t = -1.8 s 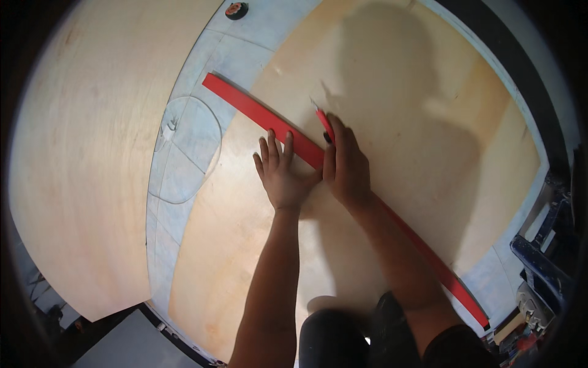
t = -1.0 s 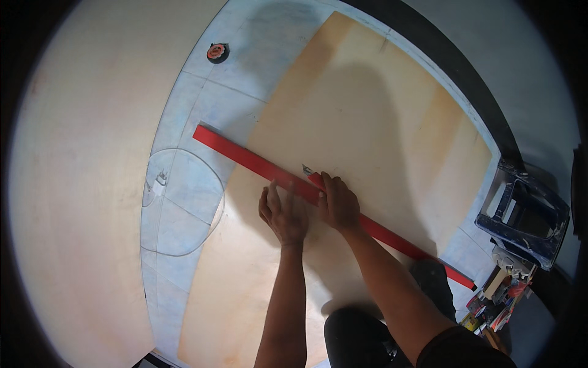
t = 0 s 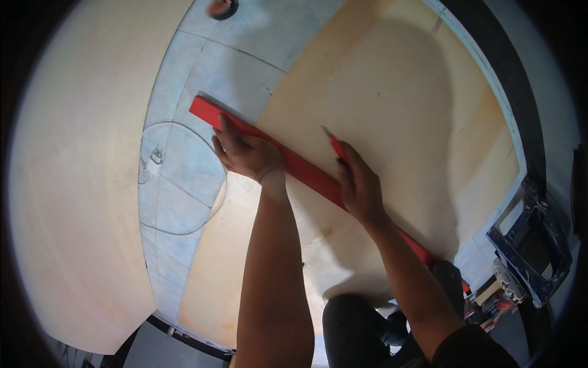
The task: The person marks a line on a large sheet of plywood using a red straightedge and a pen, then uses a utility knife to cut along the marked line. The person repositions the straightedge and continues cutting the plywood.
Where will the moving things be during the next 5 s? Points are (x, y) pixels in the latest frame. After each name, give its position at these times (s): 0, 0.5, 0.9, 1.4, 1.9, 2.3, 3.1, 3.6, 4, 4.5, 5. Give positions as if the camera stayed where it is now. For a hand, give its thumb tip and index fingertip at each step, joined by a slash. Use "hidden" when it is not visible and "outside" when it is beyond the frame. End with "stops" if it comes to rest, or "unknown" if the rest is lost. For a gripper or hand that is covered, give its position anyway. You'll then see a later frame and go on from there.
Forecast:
long red straightedge: (322, 183) (309, 174) (306, 175) (308, 179) (303, 177) (305, 180) (294, 173) (297, 176) (300, 176) (313, 187) (348, 190)
red utility knife: (339, 151) (309, 132) (307, 132) (265, 77) (268, 88) (283, 89) (271, 87) (266, 87) (263, 88) (277, 116) (260, 133)
left hand: (234, 131)/(221, 115) (248, 120)/(220, 117) (240, 124)/(220, 119) (234, 135)/(219, 118) (237, 133)/(221, 118) (236, 132)/(222, 116) (234, 132)/(222, 116) (236, 133)/(227, 116) (237, 131)/(228, 114) (234, 133)/(225, 117) (230, 132)/(227, 117)
right hand: (342, 163)/(346, 140) (312, 147)/(315, 126) (310, 144)/(313, 127) (247, 80)/(269, 67) (255, 93)/(277, 79) (265, 89)/(288, 80) (261, 88)/(272, 83) (257, 92)/(263, 86) (255, 93)/(262, 87) (279, 133)/(282, 112) (268, 153)/(275, 144)

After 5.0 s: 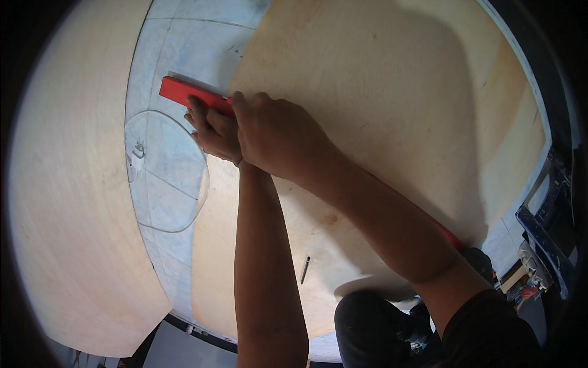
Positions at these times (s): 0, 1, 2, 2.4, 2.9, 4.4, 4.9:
long red straightedge: (354, 166) (318, 169) (295, 157) (286, 154) (317, 159) (338, 168) (343, 175)
red utility knife: (232, 103) (264, 98) (262, 49) (266, 47) (378, 63) (420, 144) (419, 136)
left hand: (205, 109)/(202, 95) (208, 110)/(198, 93) (206, 112)/(193, 97) (205, 112)/(192, 97) (210, 108)/(195, 96) (208, 105)/(189, 97) (205, 106)/(188, 99)
right hand: (244, 125)/(252, 114) (264, 110)/(267, 98) (248, 55)/(245, 77) (248, 49)/(248, 72) (361, 41)/(354, 62) (417, 154)/(421, 144) (426, 145)/(423, 119)

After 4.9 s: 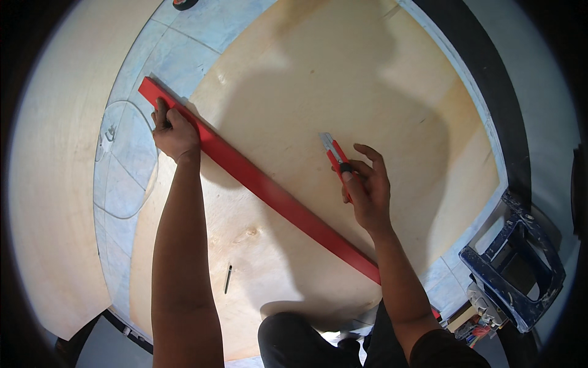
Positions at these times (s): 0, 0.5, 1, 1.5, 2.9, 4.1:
long red straightedge: (274, 195) (274, 192) (270, 188) (272, 188) (272, 190) (189, 118)
red utility knife: (341, 164) (325, 155) (307, 145) (308, 136) (310, 141) (191, 118)
right hand: (346, 172)/(349, 149) (326, 162)/(327, 161) (306, 153)/(316, 163) (313, 150)/(315, 136) (309, 147)/(316, 134) (194, 132)/(197, 111)

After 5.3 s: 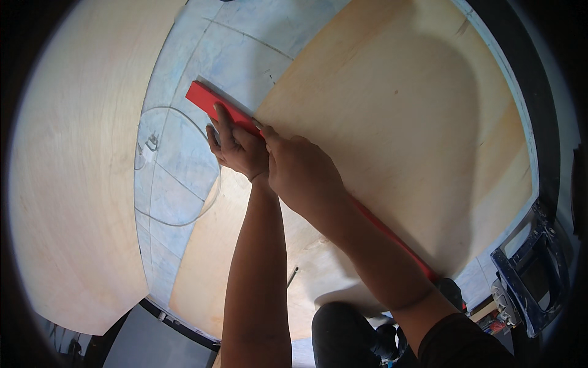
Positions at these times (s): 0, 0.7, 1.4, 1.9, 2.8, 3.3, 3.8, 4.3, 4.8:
long red straightedge: (250, 127) (270, 145) (284, 162) (288, 165) (297, 171) (301, 175) (308, 178) (317, 180) (278, 156)
red utility knife: (262, 133) (275, 144) (287, 151) (293, 157) (303, 164) (305, 165) (317, 173) (350, 180) (281, 137)
left hand: (230, 126)/(220, 102) (229, 124)/(220, 101) (229, 122)/(212, 102) (229, 118)/(207, 101) (234, 109)/(207, 100) (236, 105)/(207, 99) (237, 103)/(213, 100) (236, 104)/(211, 98) (228, 113)/(208, 100)
right hand: (270, 149)/(273, 129) (283, 159)/(282, 135) (298, 169)/(296, 148) (304, 171)/(301, 150) (314, 178)/(310, 159) (317, 179)/(312, 161) (326, 187)/(322, 168) (351, 189)/(345, 167) (290, 151)/(286, 131)

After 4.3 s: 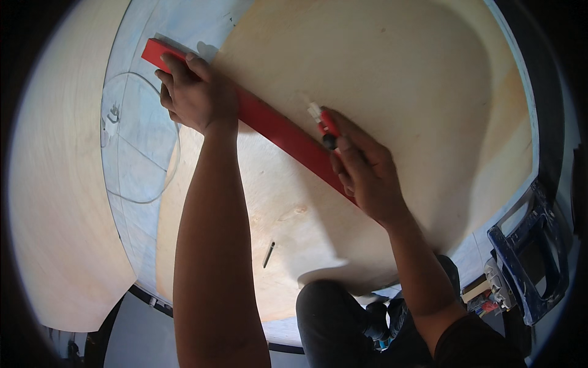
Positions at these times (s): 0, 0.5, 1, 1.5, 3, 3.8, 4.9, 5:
long red straightedge: (289, 138) (243, 112) (215, 80) hidden (266, 130) (286, 142) (280, 134) (278, 138)
red utility knife: (328, 132) (240, 84) (221, 79) (217, 79) (270, 114) (303, 140) (300, 135) (296, 138)
left hand: (191, 56)/(167, 55) (183, 66)/(165, 57) (183, 68)/(166, 60) unknown
right hand: (329, 143)/(322, 118) (250, 99)/(247, 78) (231, 91)/(230, 80) (224, 88)/(226, 81) (281, 130)/(278, 108) (311, 155)/(304, 127) (310, 148)/(304, 127) (307, 150)/(300, 129)

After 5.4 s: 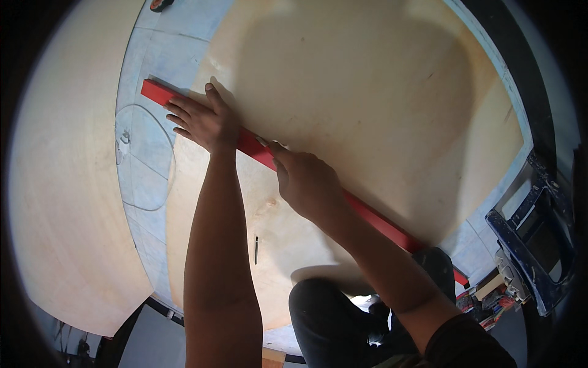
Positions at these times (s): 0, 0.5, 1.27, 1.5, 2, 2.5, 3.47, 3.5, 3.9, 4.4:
long red straightedge: (268, 159) (281, 165) (287, 165) (287, 168) (304, 177) (312, 181) (326, 188) stops
red utility knife: (269, 149) (292, 164) (297, 165) (295, 166) (315, 178) (338, 192) (347, 197) (349, 198) (361, 207) (375, 216)
left hand: (212, 83)/(169, 101) (223, 77)/(168, 97) (238, 103)/(200, 101) (238, 89)/(192, 100) (243, 86)/(196, 96) unknown
right hand: (281, 161)/(276, 144) (301, 176)/(296, 155) (304, 174)/(299, 156) (302, 175)/(296, 157) (324, 188)/(318, 168) (345, 202)/(340, 183) (353, 206)/(347, 185) (355, 207)/(348, 187) (371, 219)/(364, 201) (382, 226)/(378, 207)

